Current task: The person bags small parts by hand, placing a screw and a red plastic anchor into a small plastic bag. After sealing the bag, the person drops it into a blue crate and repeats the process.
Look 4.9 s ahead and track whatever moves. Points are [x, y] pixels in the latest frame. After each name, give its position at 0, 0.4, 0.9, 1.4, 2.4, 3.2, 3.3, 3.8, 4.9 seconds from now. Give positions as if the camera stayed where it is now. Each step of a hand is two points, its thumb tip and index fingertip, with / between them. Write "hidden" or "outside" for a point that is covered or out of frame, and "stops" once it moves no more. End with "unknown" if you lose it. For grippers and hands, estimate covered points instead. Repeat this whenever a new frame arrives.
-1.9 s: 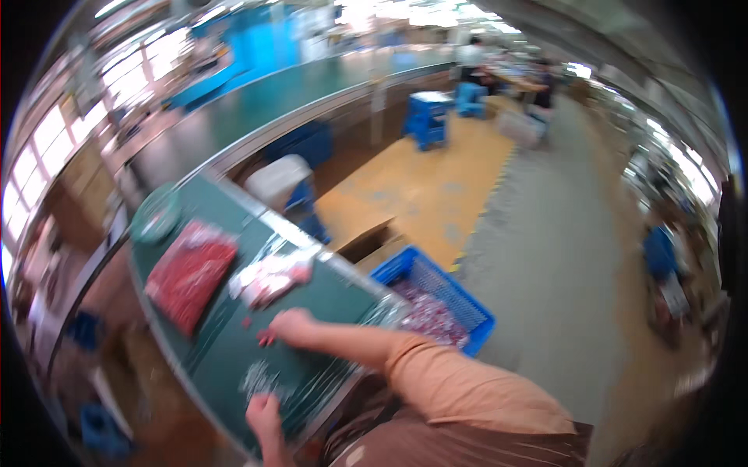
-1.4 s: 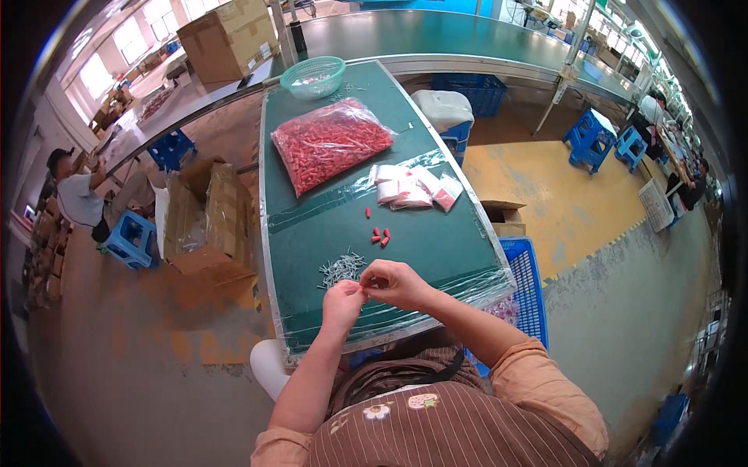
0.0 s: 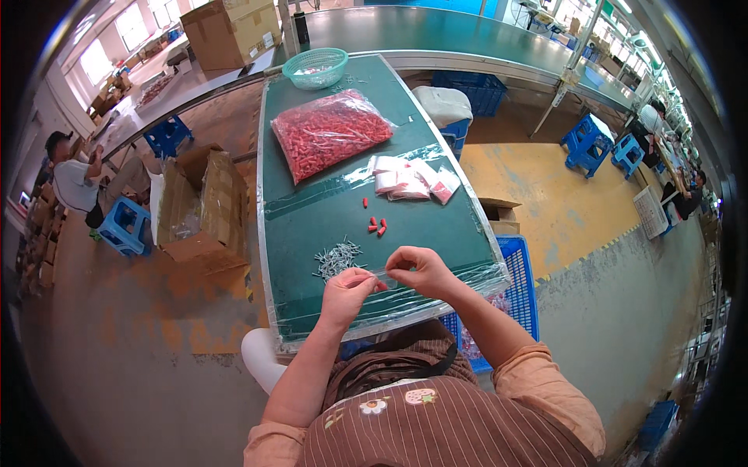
small clear zip bag: [379, 281] [380, 274] [384, 278] [489, 297] hidden hidden hidden hidden hidden
left hand: [377, 279]/[377, 280] [371, 275]/[372, 275] [381, 277]/[381, 276] [376, 282]/[382, 269] [377, 279]/[386, 272] [360, 280]/[368, 274] [365, 281]/[369, 275] [378, 290]/[379, 290] [372, 295]/[369, 295]
right hand: [391, 277]/[391, 273] [390, 268]/[389, 260] [389, 277]/[389, 266] [493, 292]/[492, 285] [383, 303]/[381, 296] [386, 293]/[384, 291] [391, 287]/[389, 284] [400, 278]/[396, 277] [379, 293]/[383, 290]

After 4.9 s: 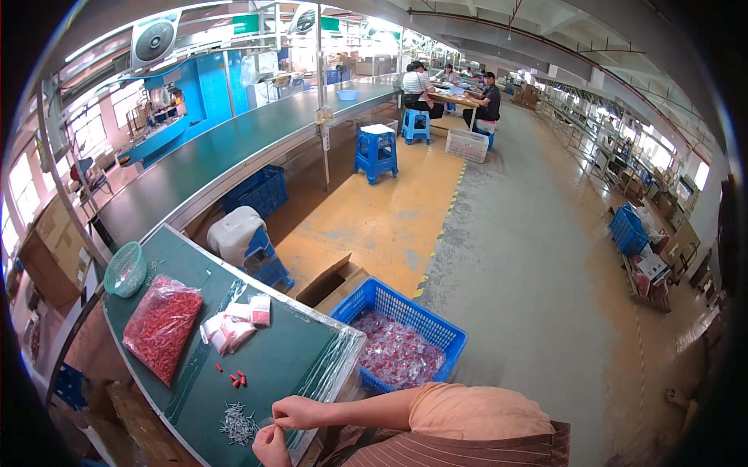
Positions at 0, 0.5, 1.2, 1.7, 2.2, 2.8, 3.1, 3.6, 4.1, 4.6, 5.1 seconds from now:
small clear zip bag: [268, 423] [282, 420] [270, 440] [265, 450] [262, 442] [259, 434] [262, 433] [261, 436] [260, 434] [261, 429] [256, 428]
left hand: [278, 430]/[278, 430] [280, 429]/[281, 432] [270, 451]/[269, 454] [263, 461]/[261, 462] [258, 450]/[256, 452] [262, 436]/[259, 437] [263, 435]/[261, 434] [253, 442]/[253, 442] [254, 437]/[254, 438] [255, 429]/[256, 429] [248, 435]/[249, 435]
right hand: [279, 425]/[281, 421] [290, 418]/[292, 415] [262, 412]/[260, 412] [261, 415]/[262, 413] [268, 406]/[268, 404] [255, 429]/[252, 424] [263, 431]/[258, 427] [255, 416]/[257, 412] [249, 431]/[247, 426] [253, 421]/[250, 419] [250, 378]/[246, 374]

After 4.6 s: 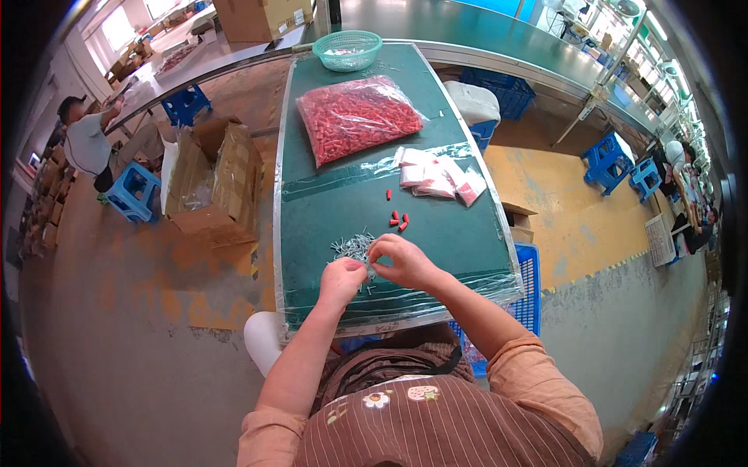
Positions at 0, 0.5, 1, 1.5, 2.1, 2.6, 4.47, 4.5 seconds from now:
small clear zip bag: [369, 274] [366, 269] [351, 270] [364, 269] [373, 270] [374, 267] [385, 268] [388, 268]
left hand: [365, 271]/[364, 270] [353, 268]/[352, 269] [339, 272]/[338, 273] [355, 266]/[351, 267] [360, 268]/[357, 269] [361, 266]/[357, 266] [382, 262]/[380, 263] [385, 262]/[384, 265]
right hand: [378, 266]/[378, 262] [407, 227]/[405, 220] [384, 248]/[384, 246] [374, 264]/[372, 260] [410, 230]/[410, 221] [406, 234]/[408, 229] [396, 268]/[395, 262] [398, 267]/[397, 262]

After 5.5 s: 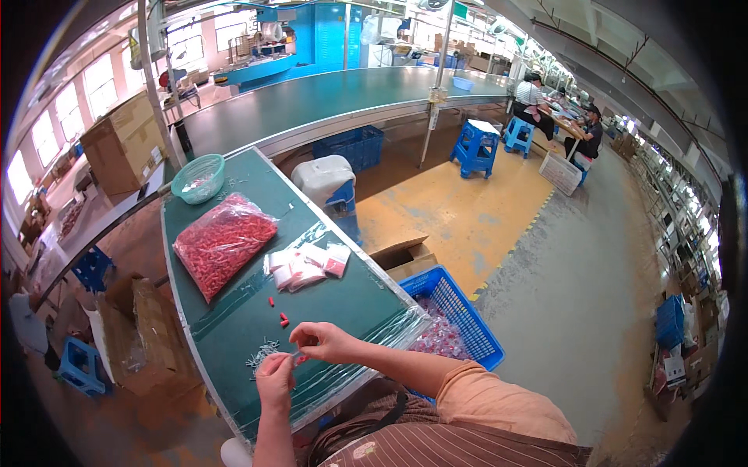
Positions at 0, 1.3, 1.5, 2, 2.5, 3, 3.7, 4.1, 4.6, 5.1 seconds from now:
small clear zip bag: hidden [313, 358] [318, 362] [328, 359] [317, 366] [305, 361] [303, 367] [294, 376] [293, 384] [253, 387]
left hand: [291, 359]/[289, 359] [318, 363]/[318, 359] [318, 364]/[318, 359] [301, 368]/[307, 367] [316, 369]/[315, 368] [312, 367]/[309, 369] [315, 375]/[314, 378] [300, 382]/[300, 387] [292, 387]/[293, 388] [262, 398]/[260, 398]
right hand: [304, 351]/[298, 344] [346, 354]/[344, 348] [325, 361]/[325, 357] [332, 347]/[334, 346] [320, 363]/[315, 357] [312, 365]/[315, 360] [316, 371]/[320, 369] [309, 374]/[314, 372] [305, 390]/[306, 386] [304, 384]/[305, 378]

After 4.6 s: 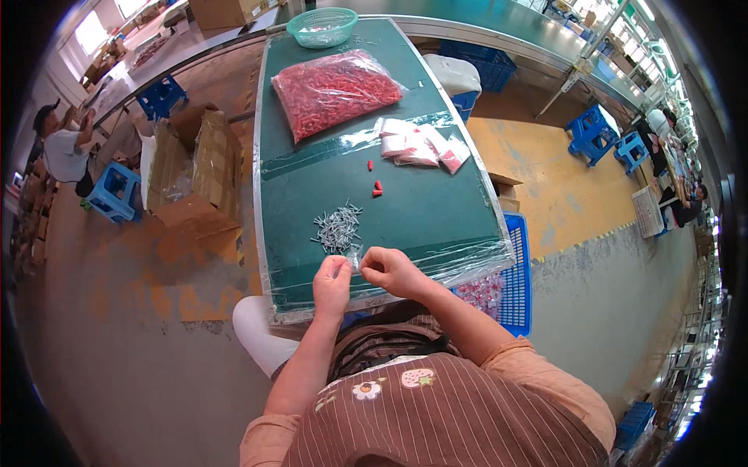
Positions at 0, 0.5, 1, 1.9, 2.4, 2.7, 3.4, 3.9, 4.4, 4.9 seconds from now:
small clear zip bag: [354, 260] [308, 249] [324, 262] [329, 263] [335, 260] [346, 255] [345, 249] [350, 255] [357, 242] [362, 240]
pair of red plastic anchors: [378, 189] [378, 189] [378, 189] [378, 189] [378, 189] [378, 189] [378, 189] [374, 191] [370, 209] [366, 236]
left hand: [350, 263]/[351, 264] [312, 263]/[309, 263] [312, 268]/[310, 271] [317, 270]/[313, 274] [327, 263]/[323, 265] [346, 259]/[343, 257] [336, 252]/[333, 253] [339, 256]/[336, 255] [349, 244]/[344, 242] [356, 244]/[354, 242]
right hand: [366, 272]/[367, 268] [361, 264]/[366, 258] [368, 245]/[373, 243] [366, 245]/[368, 243] [357, 252]/[357, 246] [351, 261]/[352, 252] [377, 237]/[376, 236] [379, 196]/[378, 191] [361, 235]/[359, 226] [375, 245]/[371, 237]

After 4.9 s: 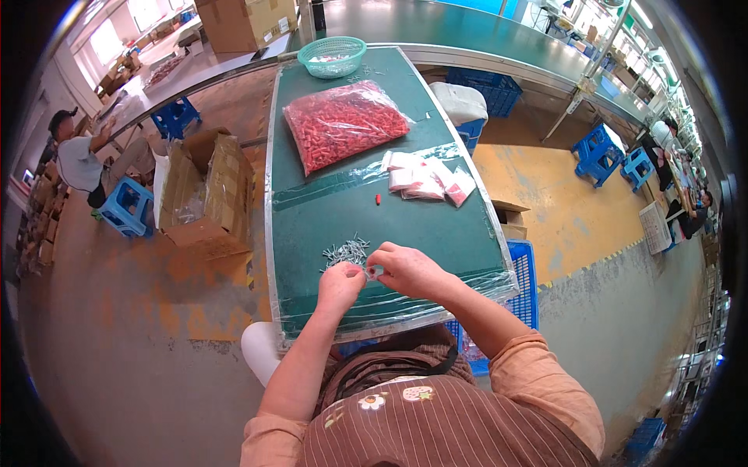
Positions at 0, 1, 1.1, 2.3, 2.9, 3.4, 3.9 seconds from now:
small clear zip bag: [368, 273] [385, 280] [385, 279] [387, 276] [393, 281] [379, 274] [408, 278]
left hand: [362, 276]/[360, 274] [378, 279]/[378, 279] [378, 278]/[377, 278] [382, 276]/[382, 274] [391, 280]/[390, 278] [370, 275]/[373, 277] [392, 277]/[395, 274]
right hand: [380, 278]/[376, 270] [397, 274]/[395, 266] [396, 273]/[395, 264] [397, 274]/[398, 273] [399, 279]/[399, 277] [397, 272]/[399, 270] [419, 277]/[421, 278]

